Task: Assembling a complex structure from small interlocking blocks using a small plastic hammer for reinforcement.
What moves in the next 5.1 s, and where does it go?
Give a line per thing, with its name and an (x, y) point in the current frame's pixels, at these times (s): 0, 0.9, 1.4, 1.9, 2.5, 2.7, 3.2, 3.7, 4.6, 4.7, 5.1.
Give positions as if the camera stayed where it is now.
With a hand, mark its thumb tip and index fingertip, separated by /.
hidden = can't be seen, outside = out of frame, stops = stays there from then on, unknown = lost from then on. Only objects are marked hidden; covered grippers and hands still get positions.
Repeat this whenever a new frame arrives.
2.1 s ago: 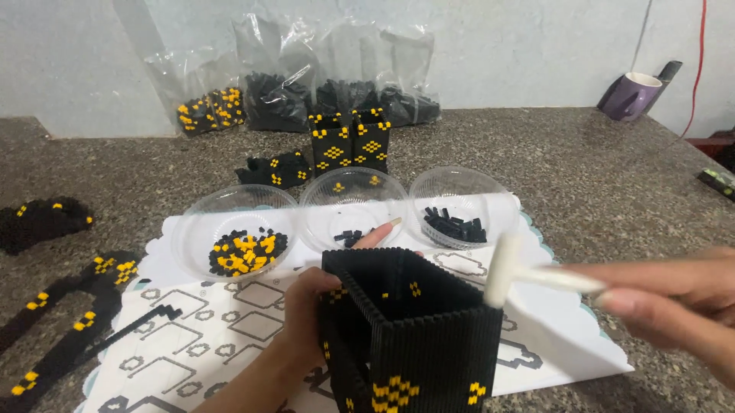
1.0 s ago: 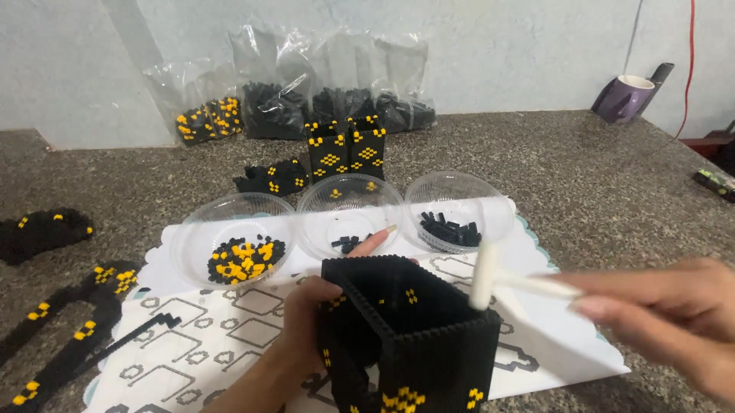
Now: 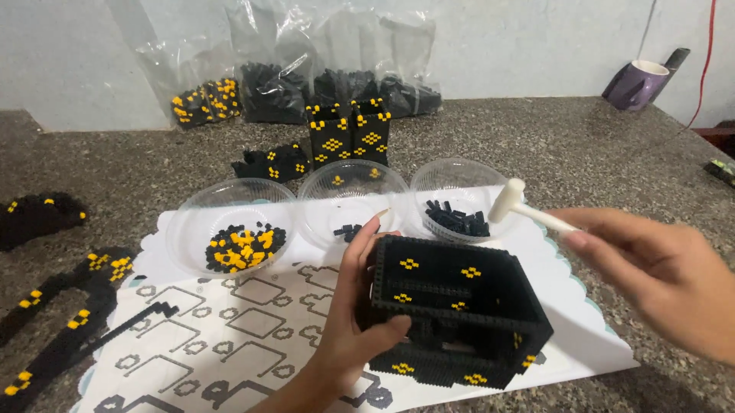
black block box with yellow flowers: (457, 312) (442, 297) (414, 280) (423, 260) (445, 272) (443, 275) (437, 277) (422, 288) (448, 297) stops
small white plastic hammer: (535, 213) (539, 282) hidden hidden hidden hidden hidden hidden (523, 218) (495, 225) (492, 212)
left hand: (407, 320)/(377, 223) (407, 287)/(375, 217) (372, 254)/(346, 201) (351, 254)/(341, 188) (362, 262)/(347, 184) (365, 286)/(350, 189) (367, 283)/(364, 194) (383, 275)/(367, 228) (409, 325)/(386, 261) stops
right hand: (567, 257)/(539, 230) (548, 293)/(535, 284) (523, 249)/(466, 231) (514, 245)/(465, 193) (543, 230)/(467, 197) (542, 227)/(458, 200) (531, 232)/(456, 202) (513, 327)/(496, 272) (569, 239)/(548, 248) (547, 245)/(524, 249) (546, 225)/(522, 201)

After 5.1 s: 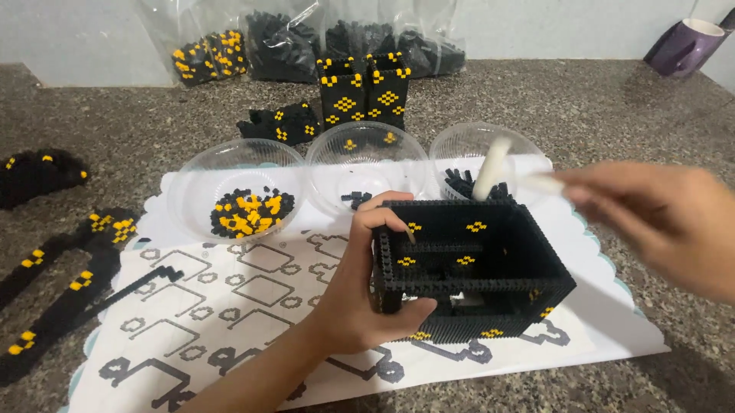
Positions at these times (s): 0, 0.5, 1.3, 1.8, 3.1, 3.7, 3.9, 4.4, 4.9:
black block box with yellow flowers: (471, 272) (474, 271) (468, 274) (478, 275) (478, 274) (480, 277) (480, 277) (452, 267) (434, 252)
small white plastic hammer: (523, 180) (508, 189) (528, 155) (479, 199) (512, 164) (559, 182) (583, 171) (565, 241) hidden
left hand: (429, 302)/(402, 233) (428, 303)/(403, 233) (427, 311)/(396, 213) (435, 322)/(397, 191) (435, 321)/(397, 191) (437, 323)/(399, 192) (438, 325)/(399, 193) (412, 263)/(380, 176) (387, 228)/(356, 162)
right hand: (586, 196)/(558, 169) (587, 208)/(542, 176) (578, 213)/(540, 190) (548, 219)/(509, 184) (569, 198)/(532, 165) (614, 223)/(574, 188) (631, 222)/(593, 183) (595, 273)/(574, 249) (563, 239)/(490, 212)

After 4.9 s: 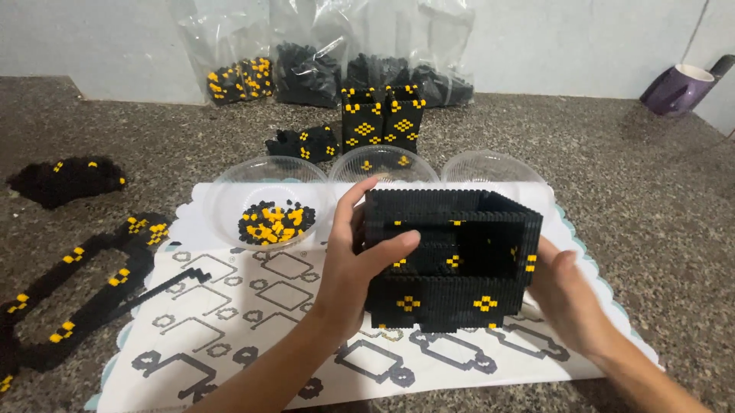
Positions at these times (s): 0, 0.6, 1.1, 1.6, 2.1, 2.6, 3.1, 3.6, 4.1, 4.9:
black block box with yellow flowers: (450, 260) (458, 243) (466, 250) (521, 265) (483, 207) (455, 205) (455, 206) (444, 196) (450, 200) (453, 202)
left hand: (412, 237)/(382, 180) (384, 224)/(385, 161) (380, 224)/(410, 199) (484, 353)/(425, 192) (456, 285)/(402, 171) (417, 252)/(395, 204) (426, 253)/(395, 192) (421, 235)/(404, 215) (423, 244)/(402, 197) (424, 249)/(403, 197)
right hand: (564, 256)/(497, 230) (527, 242)/(488, 220) (546, 258)/(501, 213) (535, 210)/(489, 198) (541, 197)/(488, 187) (526, 238)/(468, 210) (465, 273)/(458, 232) (477, 252)/(466, 204) (485, 260)/(473, 220) (484, 262)/(471, 219)

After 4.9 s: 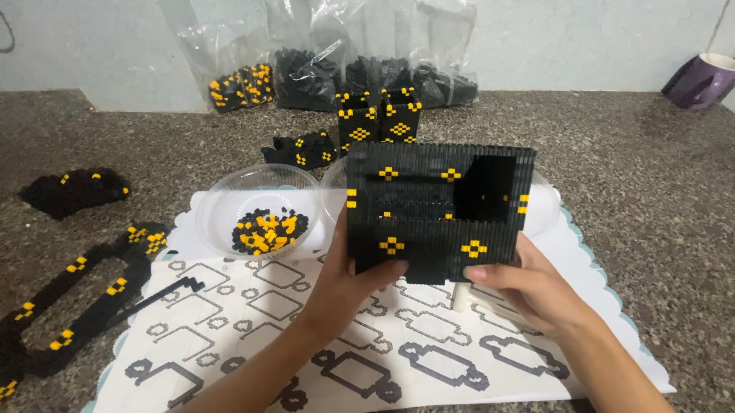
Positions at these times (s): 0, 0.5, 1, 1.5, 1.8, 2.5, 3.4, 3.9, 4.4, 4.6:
black block box with yellow flowers: (438, 213) (443, 214) (445, 215) (443, 215) (444, 216) (439, 216) (438, 216) (371, 277) (352, 298) (362, 295)
left hand: (403, 264)/(384, 209) (402, 268)/(368, 189) (402, 274)/(366, 187) (401, 276)/(370, 193) (401, 279)/(366, 193) (401, 274)/(375, 207) (401, 272)/(370, 197) (320, 337)/(302, 217) (293, 379)/(258, 235) (258, 374)/(248, 250)
right hand: (471, 275)/(461, 229) (470, 277)/(461, 232) (471, 284)/(462, 246) (471, 285)/(460, 243) (471, 287)/(462, 249) (468, 282)/(458, 238) (468, 279)/(456, 236) (423, 332)/(428, 252) (395, 351)/(399, 252) (394, 351)/(397, 248)

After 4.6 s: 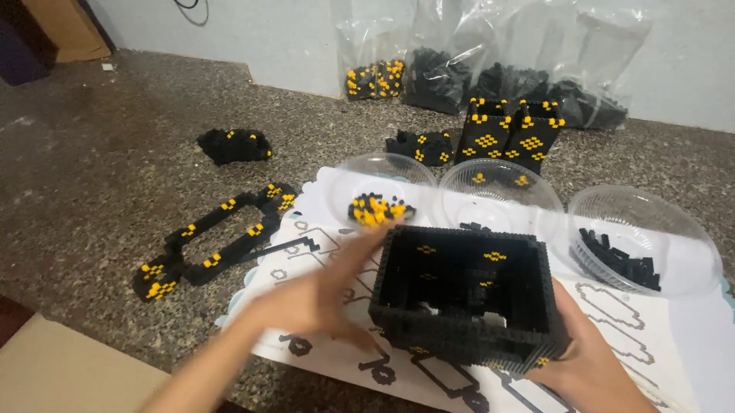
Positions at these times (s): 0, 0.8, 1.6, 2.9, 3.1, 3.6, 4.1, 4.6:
black block box with yellow flowers: (465, 298) (461, 297) (329, 222) (183, 178) stops
black and yellow block frame with end loops: (218, 239) (218, 239) (218, 239) (218, 239) (218, 239) (231, 215) (490, 250) (559, 252)
left hand: (373, 338)/(385, 226) (315, 224)/(325, 193) (290, 288)/(280, 233) (153, 212)/(77, 165) (217, 272)/(196, 226) (196, 258)/(195, 232) (449, 323)/(462, 292) (522, 286)/(538, 243)
right hand: (497, 362)/(515, 262) (489, 371)/(492, 304) (543, 345)/(536, 255) (514, 327)/(507, 293) (517, 327)/(507, 297) (519, 323)/(505, 306) (702, 341)/(553, 256) (708, 260)/(655, 245)

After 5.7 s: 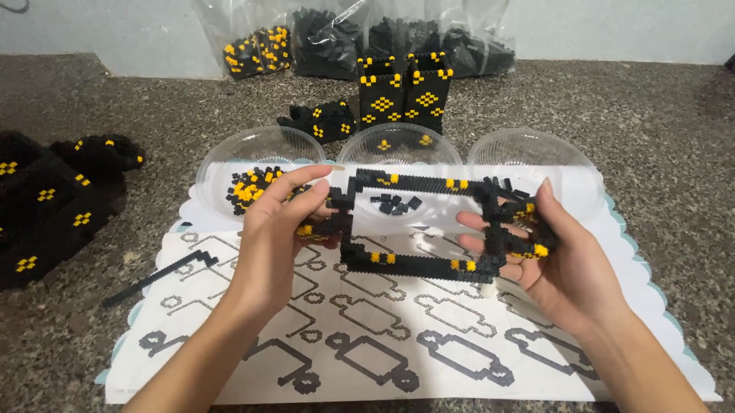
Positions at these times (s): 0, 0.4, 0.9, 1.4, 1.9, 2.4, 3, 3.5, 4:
black and yellow block frame with end loops: (419, 227) (422, 232) (419, 232) (421, 232) (418, 233) (406, 263) (406, 256) (390, 276) (389, 276)
left hand: (323, 185)/(334, 173) (319, 178)/(349, 187) (313, 180)/(338, 180) (314, 181)/(339, 179) (312, 183)/(335, 180) (399, 228)/(401, 211) (481, 270)/(474, 276) (475, 301)/(459, 300) (466, 299)/(461, 325)
right hand: (543, 186)/(479, 201) (540, 190)/(484, 201) (577, 179)/(485, 183) (575, 180)/(485, 183) (575, 185)/(487, 182) (527, 203)/(455, 209) (546, 218)/(459, 213) (520, 222)/(446, 228) (517, 221)/(443, 227)

